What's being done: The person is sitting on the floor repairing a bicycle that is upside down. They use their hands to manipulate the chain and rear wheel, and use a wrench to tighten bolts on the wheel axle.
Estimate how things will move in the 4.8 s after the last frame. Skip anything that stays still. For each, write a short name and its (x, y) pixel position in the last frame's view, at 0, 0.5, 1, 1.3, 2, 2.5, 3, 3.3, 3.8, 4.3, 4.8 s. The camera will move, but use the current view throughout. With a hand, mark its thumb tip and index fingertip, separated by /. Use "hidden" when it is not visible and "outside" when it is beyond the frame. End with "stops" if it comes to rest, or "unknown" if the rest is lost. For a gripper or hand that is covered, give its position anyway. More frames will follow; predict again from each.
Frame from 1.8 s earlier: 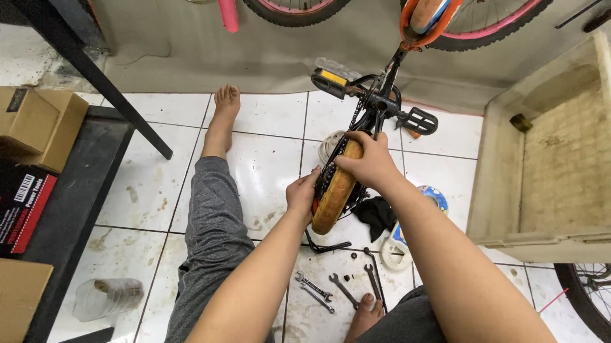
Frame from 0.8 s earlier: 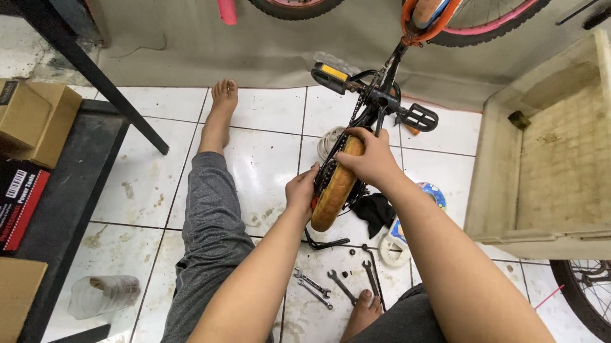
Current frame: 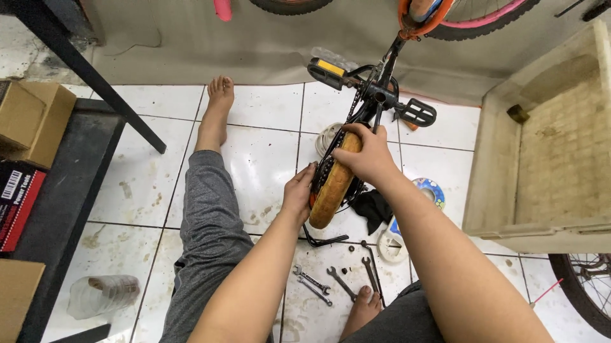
small black and orange bicycle: (371, 105) (369, 103) (368, 104) (372, 103) (372, 109) (365, 103) (358, 102) (360, 105) (362, 103) (362, 104) (368, 106)
left hand: (315, 163)/(314, 165) (317, 159)/(315, 163) (317, 163)/(315, 163) (305, 179)/(298, 174) (293, 151)/(281, 153) (301, 151)/(301, 138) (313, 162)/(316, 155) (309, 165)/(311, 157) (310, 171)/(312, 164) (308, 177)/(314, 166) (303, 166)/(299, 169)
right hand: (333, 154)/(344, 130) (333, 154)/(342, 131) (333, 155)/(341, 132) (333, 152)/(341, 129) (333, 156)/(353, 130) (337, 126)/(323, 90) (317, 134)/(311, 97) (314, 140)/(313, 123) (311, 148)/(314, 136) (315, 154)/(313, 144) (324, 186)/(314, 171)

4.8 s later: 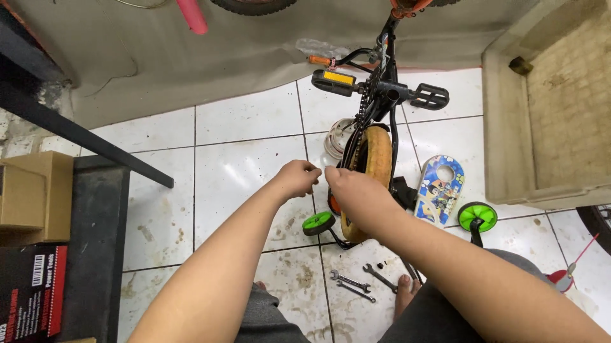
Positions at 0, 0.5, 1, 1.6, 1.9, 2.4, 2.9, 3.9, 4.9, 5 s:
thin dark wrench: hidden hidden hidden hidden hidden (323, 177) (325, 167) (328, 159) hidden hidden
left hand: (320, 172)/(315, 174) (338, 197)/(333, 199) (327, 204)/(334, 200) (329, 207)/(333, 200) (320, 200)/(324, 190) (319, 182)/(324, 172) (324, 174)/(331, 162) (333, 158)/(327, 158) (332, 159)/(330, 162) (332, 159)/(329, 163)
right hand: (350, 192)/(337, 179) (334, 222)/(332, 221) (339, 205)/(336, 191) (341, 179)/(341, 173) (341, 181)/(343, 177) (338, 178)/(340, 176) stops

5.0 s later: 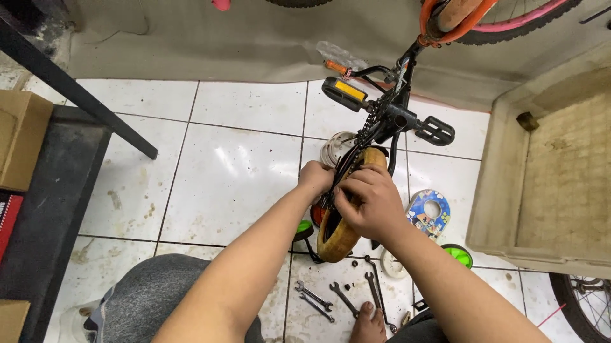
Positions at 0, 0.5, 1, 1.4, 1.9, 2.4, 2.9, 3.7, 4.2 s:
small black and orange bicycle: (390, 124) (389, 123) (389, 124) (389, 124) (389, 123) (388, 124) (393, 127) (398, 133) (400, 135)
thin dark wrench: hidden (330, 167) (333, 164) (334, 163) (335, 156) (340, 158) (341, 169) (338, 192) (324, 218)
left hand: (331, 171)/(327, 174) (334, 169)/(329, 166) (335, 166)/(333, 162) (333, 163)/(329, 161) (333, 162)/(329, 160) (337, 161)/(336, 158) (343, 173)/(342, 162) (339, 192)/(337, 192) (331, 233)/(321, 213)

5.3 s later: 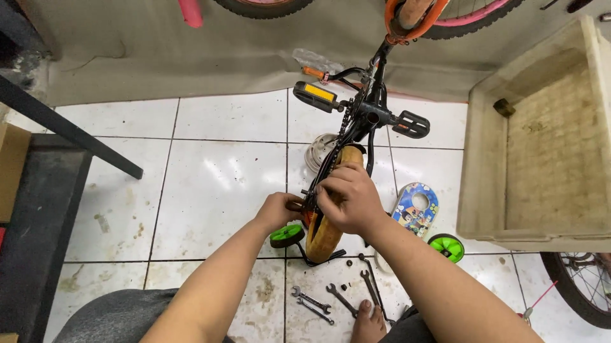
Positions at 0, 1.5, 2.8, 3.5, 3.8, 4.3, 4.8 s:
thin dark wrench: (300, 206) (308, 180) (310, 149) (317, 151) stops
left hand: (304, 219)/(303, 204) (314, 175)/(309, 176) (306, 145)/(316, 153) (318, 149)/(322, 149) (322, 146)/(323, 145) (320, 150)/(325, 154) (320, 151)/(324, 155)

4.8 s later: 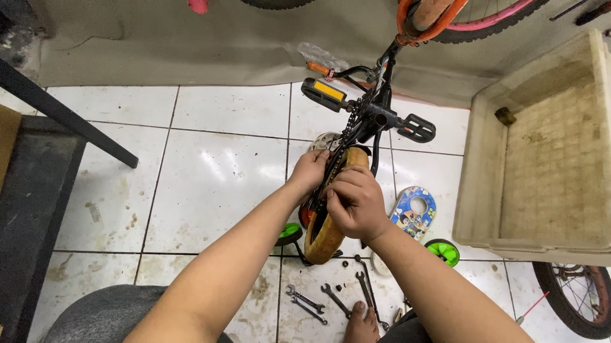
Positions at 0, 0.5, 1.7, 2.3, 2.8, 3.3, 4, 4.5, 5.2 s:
thin dark wrench: (326, 155) (323, 152) (330, 184) (316, 218) (303, 227) (303, 213) (302, 200) (308, 190) (318, 166)
left hand: (327, 153)/(329, 157) (320, 153)/(326, 154) (334, 184)/(331, 185) (321, 221)/(312, 202) (301, 244)/(298, 233) (303, 226)/(299, 216) (302, 203)/(302, 202) (316, 188)/(307, 191) (323, 164)/(317, 162)
right hand: (329, 189)/(327, 198) (331, 190)/(328, 197) (342, 190)/(338, 195) (343, 189)/(340, 197) (340, 190)/(336, 198) stops

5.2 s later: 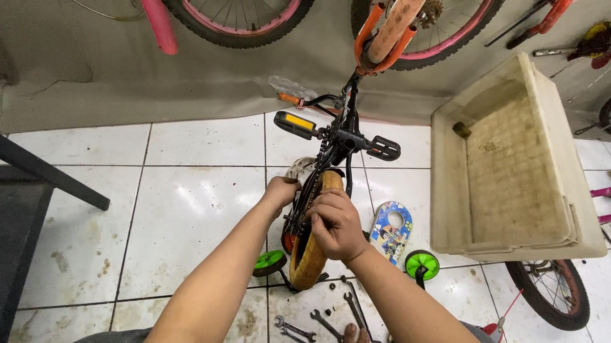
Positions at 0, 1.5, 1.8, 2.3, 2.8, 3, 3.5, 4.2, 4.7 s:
thin dark wrench: (295, 188) (295, 197) (308, 209) (297, 231) (286, 252) (284, 250) (283, 236) (282, 223) (285, 218)
left hand: (299, 185)/(294, 184) (295, 188)/(297, 196) (310, 206)/(307, 210) (296, 233)/(293, 230) (286, 269)/(286, 263) (283, 267)/(282, 260) (282, 247)/(278, 240) (283, 233)/(284, 225) (287, 216)/(277, 217)

